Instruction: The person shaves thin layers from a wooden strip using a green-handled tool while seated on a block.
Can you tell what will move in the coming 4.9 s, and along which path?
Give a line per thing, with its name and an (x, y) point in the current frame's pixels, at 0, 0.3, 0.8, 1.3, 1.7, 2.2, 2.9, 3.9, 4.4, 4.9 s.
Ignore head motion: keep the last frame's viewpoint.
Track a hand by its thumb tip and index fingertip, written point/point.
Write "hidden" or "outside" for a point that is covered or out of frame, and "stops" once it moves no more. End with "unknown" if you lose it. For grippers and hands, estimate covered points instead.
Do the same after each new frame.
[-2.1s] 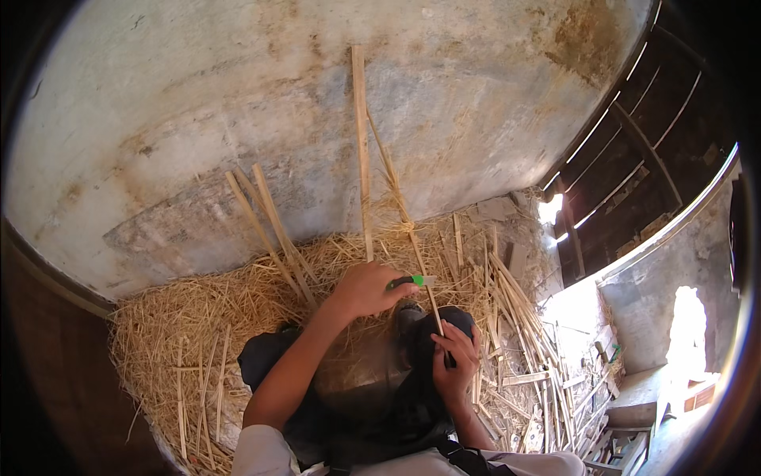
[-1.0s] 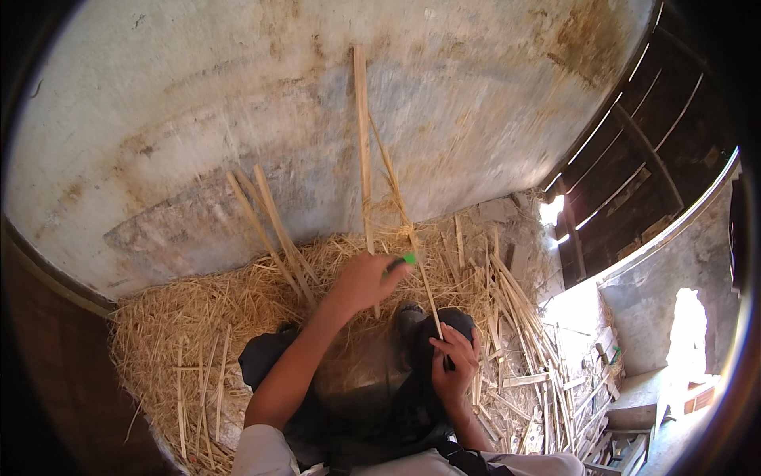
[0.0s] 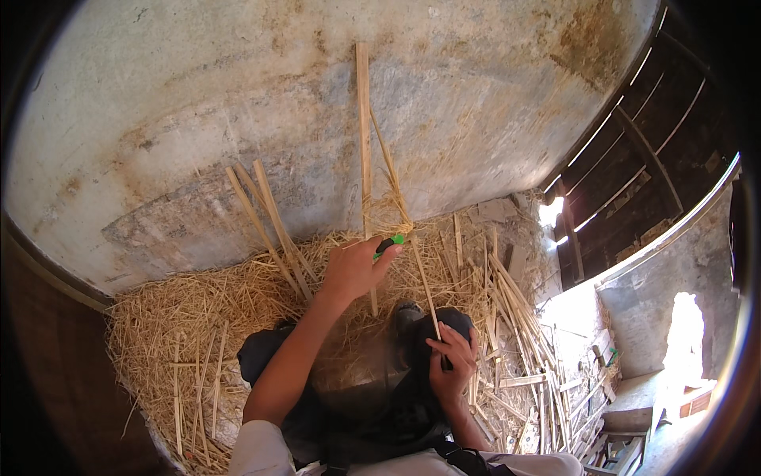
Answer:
green-handled utility knife: (391, 243) (406, 258) (393, 247) (395, 248) (391, 245) (402, 259) (397, 248) (407, 265) (406, 260) (401, 250)
left hand: (401, 250)/(382, 248) (412, 267)/(397, 262) (404, 257)/(387, 259) (406, 259)/(390, 258) (401, 256)/(385, 251) (410, 267)/(391, 263) (408, 260)/(390, 257) (415, 273)/(398, 267) (412, 266)/(396, 266) (407, 257)/(395, 256)

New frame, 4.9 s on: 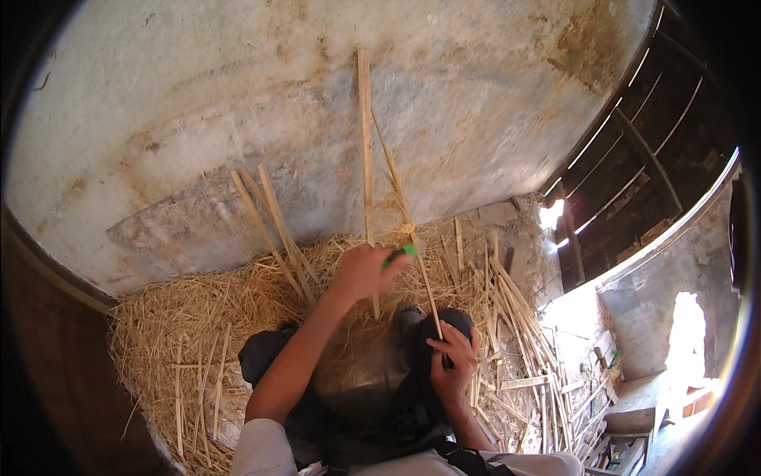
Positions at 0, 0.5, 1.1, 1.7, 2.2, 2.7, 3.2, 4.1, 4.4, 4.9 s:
green-handled utility knife: (402, 251) (403, 254) (401, 248) (407, 258) (406, 254) (400, 244) (399, 241) (367, 251) (357, 250) (354, 254)
thin wooden strip with frayed shavings: (410, 230) (411, 229) (411, 230) (413, 230) (414, 228) (415, 226) (419, 227) (514, 210) (538, 222) (495, 216)
left hand: (408, 258)/(396, 258) (411, 262)/(393, 266) (411, 256)/(398, 254) (412, 260)/(395, 265) (412, 262)/(392, 268) (413, 259)/(390, 266) (408, 249)/(390, 255) (380, 256)/(363, 265) (368, 258)/(354, 261) (364, 261)/(344, 267)
right hand: (439, 350)/(431, 342) (440, 350)/(432, 343) (440, 350)/(433, 344) (442, 351)/(433, 344) (440, 351)/(432, 345) (441, 350)/(433, 343) (440, 349)/(433, 344) (499, 326)/(504, 304) (515, 298)/(514, 277) (469, 270)/(455, 261)

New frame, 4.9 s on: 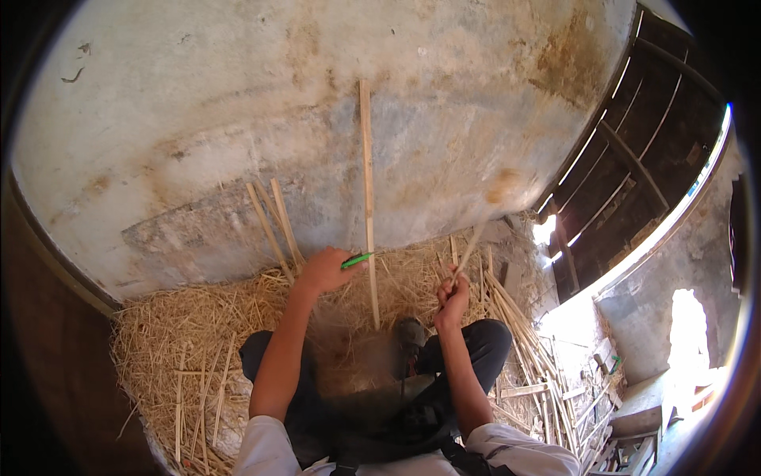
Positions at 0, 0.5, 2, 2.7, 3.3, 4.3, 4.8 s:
green-handled utility knife: (357, 259) (358, 254) (392, 246) (391, 254) (405, 291) (407, 302) (410, 308)
thin wooden strip with frayed shavings: (484, 223) (471, 221) (390, 222) (385, 228) (390, 248) stops
left hand: (366, 265)/(347, 272) (369, 258)/(354, 268) (408, 249)/(403, 255) (406, 258)/(394, 259) (417, 297)/(402, 293) (413, 311)/(400, 300) (416, 317)/(408, 301)
right hand: (462, 272)/(449, 265) (450, 284)/(439, 285) (444, 333)/(443, 311) (431, 338)/(432, 320) (441, 357)/(441, 342) (438, 351)/(439, 337) (439, 351)/(440, 337)

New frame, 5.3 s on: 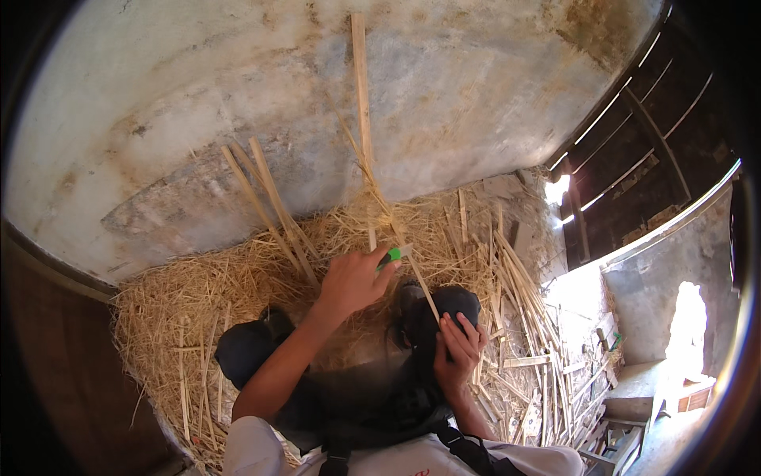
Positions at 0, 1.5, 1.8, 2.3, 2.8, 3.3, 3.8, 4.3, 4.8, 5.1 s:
green-handled utility knife: (390, 256) (394, 261) (389, 254) (389, 250) (402, 275) (412, 295) (411, 291) (395, 256) (411, 284) (410, 283)
left hand: (397, 268)/(388, 253) (403, 275)/(390, 262) (401, 266)/(386, 258) (396, 253)/(384, 254) (407, 273)/(394, 269) (417, 302)/(405, 286) (417, 299)/(401, 281) (405, 272)/(390, 263) (417, 293)/(403, 278) (416, 292)/(401, 275)

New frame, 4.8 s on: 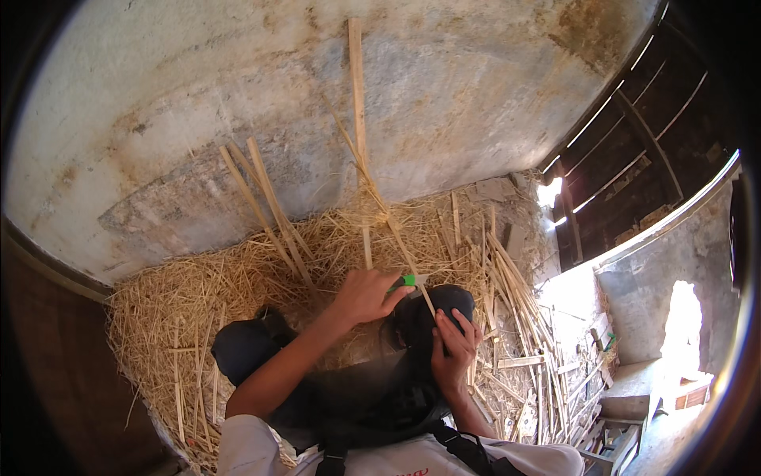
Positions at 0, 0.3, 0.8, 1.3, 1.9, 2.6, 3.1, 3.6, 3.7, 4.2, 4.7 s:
green-handled utility knife: (405, 281) (404, 280) (405, 278) (394, 265) (370, 231) (391, 259) (391, 252) (376, 233) (374, 230) (385, 247) (390, 250)
left hand: (411, 290)/(397, 275) (410, 288)/(396, 272) (408, 286)/(399, 266) (395, 267)/(382, 257) (383, 238)/(367, 247) (394, 256)/(379, 257) (396, 257)/(382, 255) (386, 240)/(373, 244) (386, 238)/(371, 245) (396, 256)/(380, 258) (394, 251)/(380, 252)

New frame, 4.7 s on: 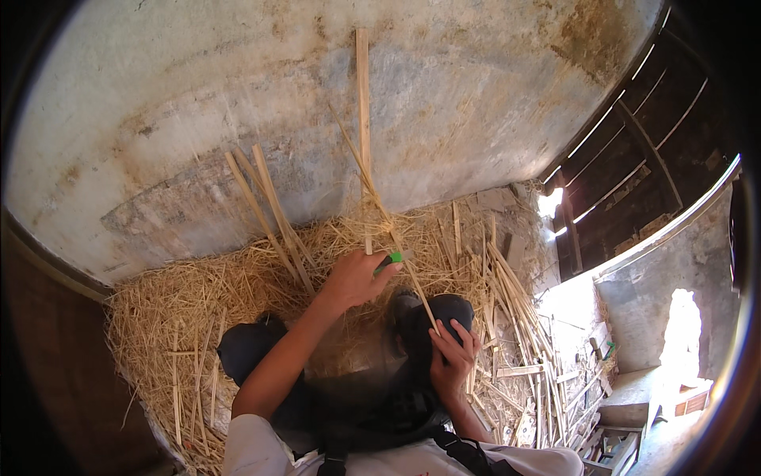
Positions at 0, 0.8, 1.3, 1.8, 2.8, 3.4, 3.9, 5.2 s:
green-handled utility knife: (391, 259) (387, 254) (386, 249) (398, 271) (397, 260) (403, 273) (397, 262) (390, 258)
left hand: (396, 261)/(382, 262) (393, 256)/(377, 258) (394, 251)/(379, 253) (404, 277)/(389, 267) (401, 268)/(389, 253) (405, 272)/(390, 265) (400, 264)/(386, 259) (396, 260)/(383, 256)

